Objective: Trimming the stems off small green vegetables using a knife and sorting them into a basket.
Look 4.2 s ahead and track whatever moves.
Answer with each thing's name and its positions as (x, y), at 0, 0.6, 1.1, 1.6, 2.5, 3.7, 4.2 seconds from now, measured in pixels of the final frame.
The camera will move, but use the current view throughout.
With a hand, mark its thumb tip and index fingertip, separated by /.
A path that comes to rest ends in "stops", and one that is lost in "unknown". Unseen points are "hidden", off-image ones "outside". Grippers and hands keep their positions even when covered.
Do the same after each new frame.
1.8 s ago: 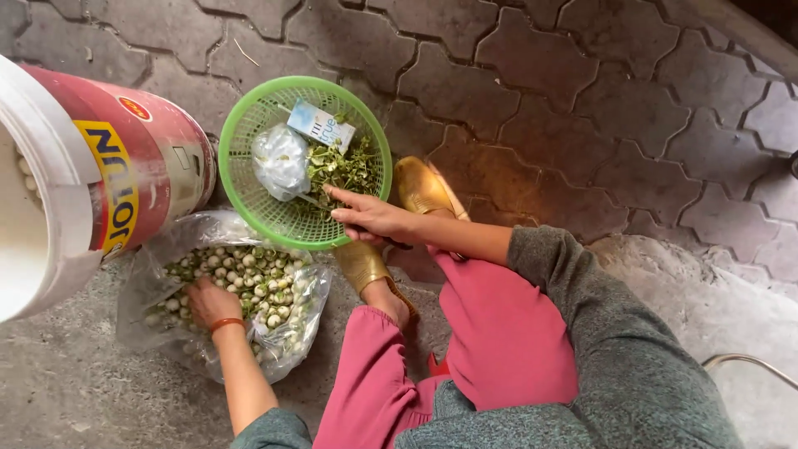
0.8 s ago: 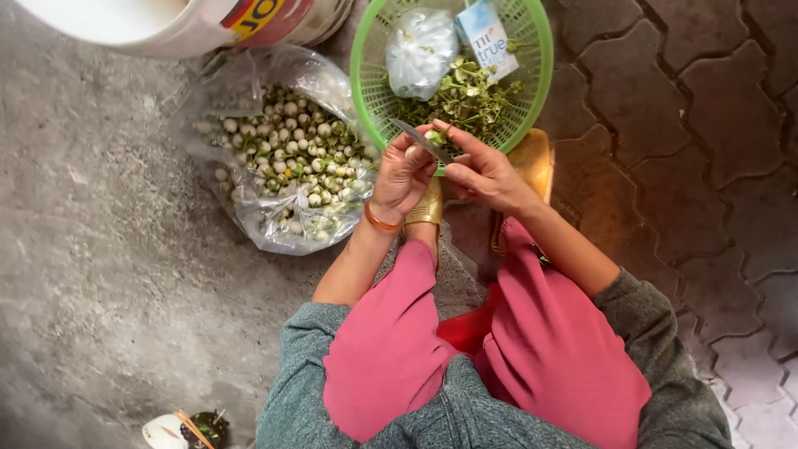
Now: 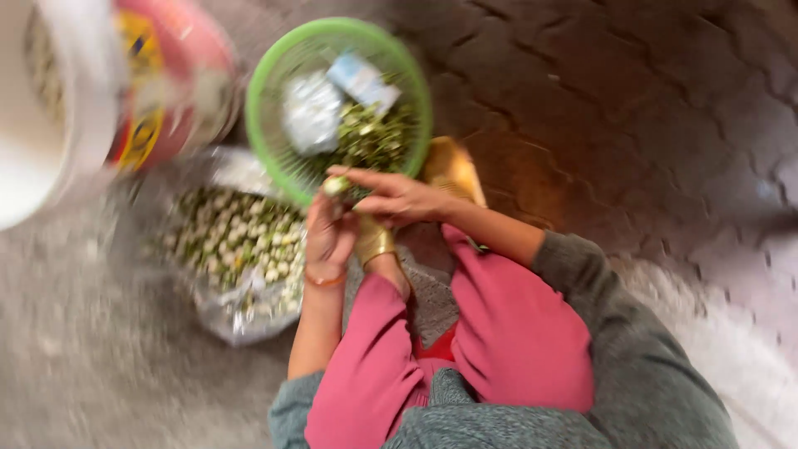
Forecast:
small kitchen knife: (355, 206) (356, 188) (352, 194) (344, 206) (368, 201) (367, 182) (364, 181)
left hand: (333, 193)/(336, 179) (331, 188)/(321, 177) (335, 196)/(325, 182) (322, 203)/(323, 185) (328, 198)/(341, 194) (280, 218)/(285, 211) (251, 231)/(239, 229)
right hand: (358, 210)/(333, 178) (364, 186)/(344, 166) (364, 191)/(345, 171) (355, 212)/(331, 195) (370, 197)/(352, 189) (375, 189)/(353, 170) (371, 187)/(353, 171)

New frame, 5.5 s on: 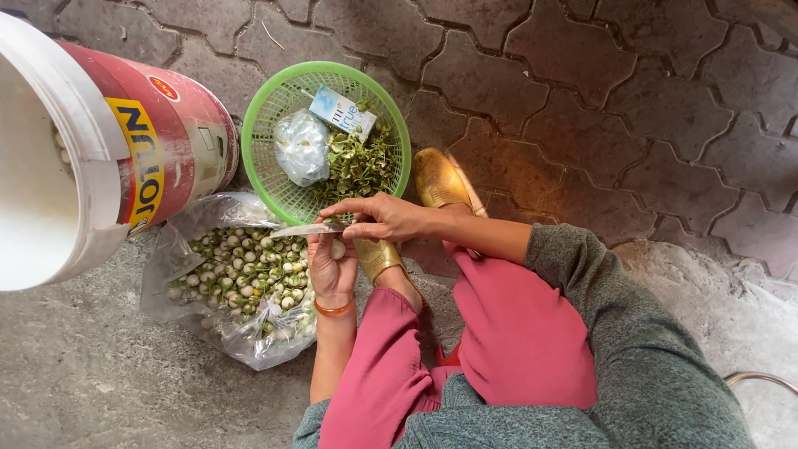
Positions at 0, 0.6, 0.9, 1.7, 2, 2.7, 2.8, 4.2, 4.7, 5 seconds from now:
small kitchen knife: (339, 228) (338, 225) (343, 225) (333, 210) (328, 233) (338, 226) (336, 227) (341, 218) (365, 198) (346, 191)
small round white eggplant: hidden hidden hidden hidden hidden (326, 224) (329, 224) (327, 223) (258, 257) hidden
left hand: (329, 231)/(324, 218) (326, 219)/(325, 210) (326, 235)/(327, 219) (232, 253)/(219, 247) (291, 233)/(283, 222) (324, 231)/(320, 217) (326, 231)/(325, 216) (329, 228)/(321, 211) (273, 237)/(266, 236) (257, 244)/(256, 242)
right hand: (347, 233)/(323, 213) (347, 227)/(320, 204) (346, 221)/(325, 205) (335, 215)/(318, 192) (337, 237)/(313, 211) (346, 234)/(323, 214) (345, 229)/(329, 216) (353, 220)/(325, 207) (353, 196)/(347, 171) (350, 195)/(337, 172)

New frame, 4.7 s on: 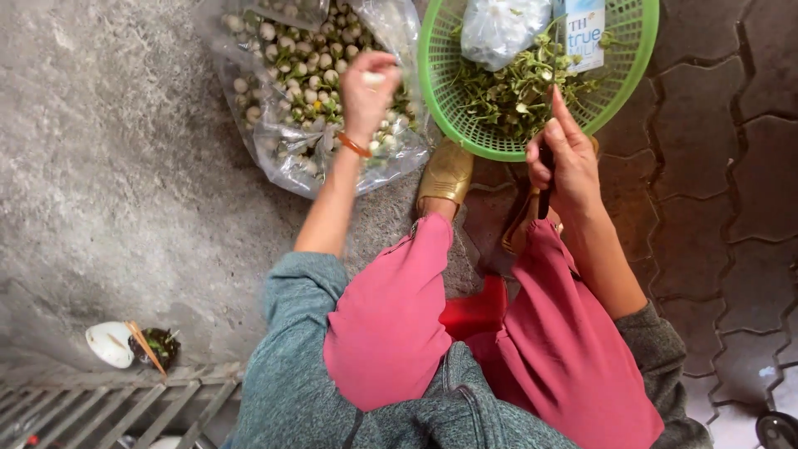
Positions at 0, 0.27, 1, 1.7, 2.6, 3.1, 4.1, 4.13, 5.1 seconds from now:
small kitchen knife: (549, 135) (540, 110) (511, 153) (524, 152) (538, 128) (517, 141) (529, 130) (531, 126) (538, 132)
small round white eggplant: hidden hidden (473, 126) (470, 134) (485, 122) (476, 116) (502, 131) (501, 130) hidden
left hand: (403, 74)/(398, 66) (352, 56)/(351, 53) (469, 130)/(472, 118) (460, 144)/(469, 129) (486, 132)/(482, 110) (480, 127)/(473, 110) (491, 128)/(505, 112) (491, 128)/(506, 111) (366, 79)/(360, 61)
right hand: (549, 124)/(555, 90) (541, 118)/(551, 82) (515, 160)/(505, 109) (531, 166)/(519, 143) (544, 138)/(534, 100) (528, 150)/(513, 114) (539, 146)/(527, 106) (543, 143)/(532, 101) (542, 135)/(537, 98)

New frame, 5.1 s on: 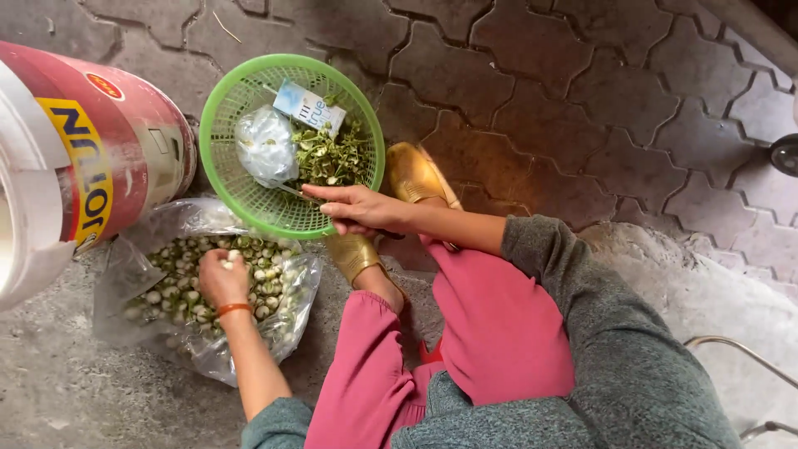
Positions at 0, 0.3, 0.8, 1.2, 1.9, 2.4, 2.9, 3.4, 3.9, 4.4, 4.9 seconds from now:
small kitchen knife: (324, 205) (315, 211) (306, 245) (313, 238) (314, 238) (308, 234) (313, 207) (310, 232) (309, 216) (318, 192) (319, 193)
small round white eggplant: hidden (209, 259) (290, 238) (301, 236) (297, 232) (300, 234) (295, 231) (300, 216) (300, 216) outside hidden
left hand: (238, 258)/(223, 253) (207, 262)/(201, 255) (291, 243)/(282, 232) (304, 244)/(300, 225) (300, 239)/(289, 225) (306, 238)/(296, 222) (292, 237)/(291, 221) (296, 229)/(297, 209) (296, 229)/(293, 204) (58, 222)/(46, 209) (219, 268)/(209, 263)
right hand: (324, 206)/(303, 188) (320, 222)/(297, 200) (319, 249)/(284, 221) (326, 247)/(307, 230) (317, 242)/(285, 220) (321, 236)/(300, 221) (314, 207)/(299, 203) (320, 237)/(284, 214) (311, 226)/(290, 175) (330, 201)/(304, 173) (331, 200)/(312, 179)

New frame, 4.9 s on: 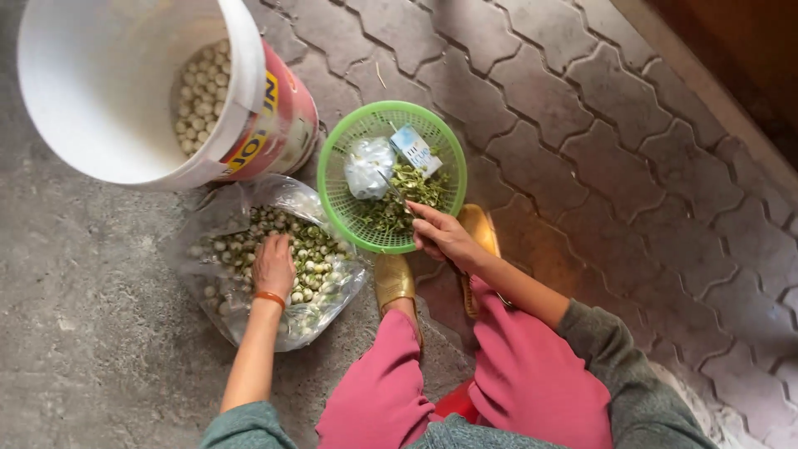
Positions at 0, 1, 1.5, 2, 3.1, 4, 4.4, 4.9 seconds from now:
small kitchen knife: (410, 212) (403, 225) (409, 231) (402, 230) (395, 224) (396, 224) (395, 242) (417, 230)
small round white eggplant: hidden (369, 204) (395, 220) (402, 229) (384, 230) (382, 227) (370, 232) hidden
left hand: (291, 245)/(287, 237) (364, 211)/(362, 194) (394, 228)/(388, 214) (399, 234)/(394, 219) (374, 233)/(382, 221) (375, 229)/(377, 216) (365, 235)/(367, 222) (326, 229)/(319, 222)
right hand: (419, 220)/(408, 200) (410, 232)/(397, 202) (416, 239)/(403, 205) (408, 239)/(408, 225) (409, 233)/(394, 216) (404, 230)/(387, 210) (398, 242)/(377, 223) (405, 221)/(401, 199)

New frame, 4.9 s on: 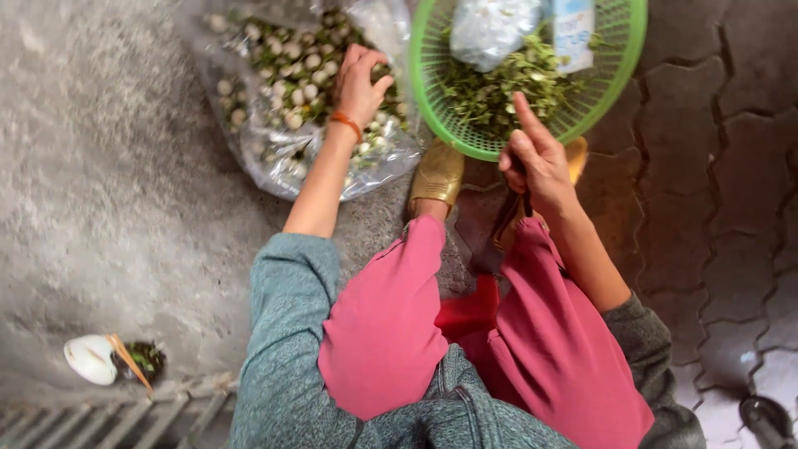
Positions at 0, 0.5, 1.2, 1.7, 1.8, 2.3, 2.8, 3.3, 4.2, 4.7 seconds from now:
small kitchen knife: (521, 150) (557, 117) (506, 148) (535, 160) (532, 157) (544, 128) (514, 143) (515, 130) (537, 133) (531, 130)
small round white eggplant: hidden hidden (482, 123) (494, 133) (498, 134) (494, 125) (478, 105) (487, 113) (431, 115) hidden
left hand: (389, 77)/(385, 63) (377, 95)/(381, 73) (475, 132)/(482, 108) (489, 136)/(495, 116) (493, 137)/(500, 117) (485, 129)/(498, 108) (473, 117)/(472, 96) (485, 124)/(482, 98) (428, 99)/(432, 91) (311, 66)/(308, 57)
right hand: (515, 133)/(522, 95) (552, 135)/(559, 95) (514, 166)/(513, 112) (539, 170)/(537, 132) (537, 172)/(536, 139) (551, 123)/(543, 105) (525, 147)/(510, 108) (524, 150)/(519, 102) (545, 138)/(537, 99) (544, 132)/(532, 102)

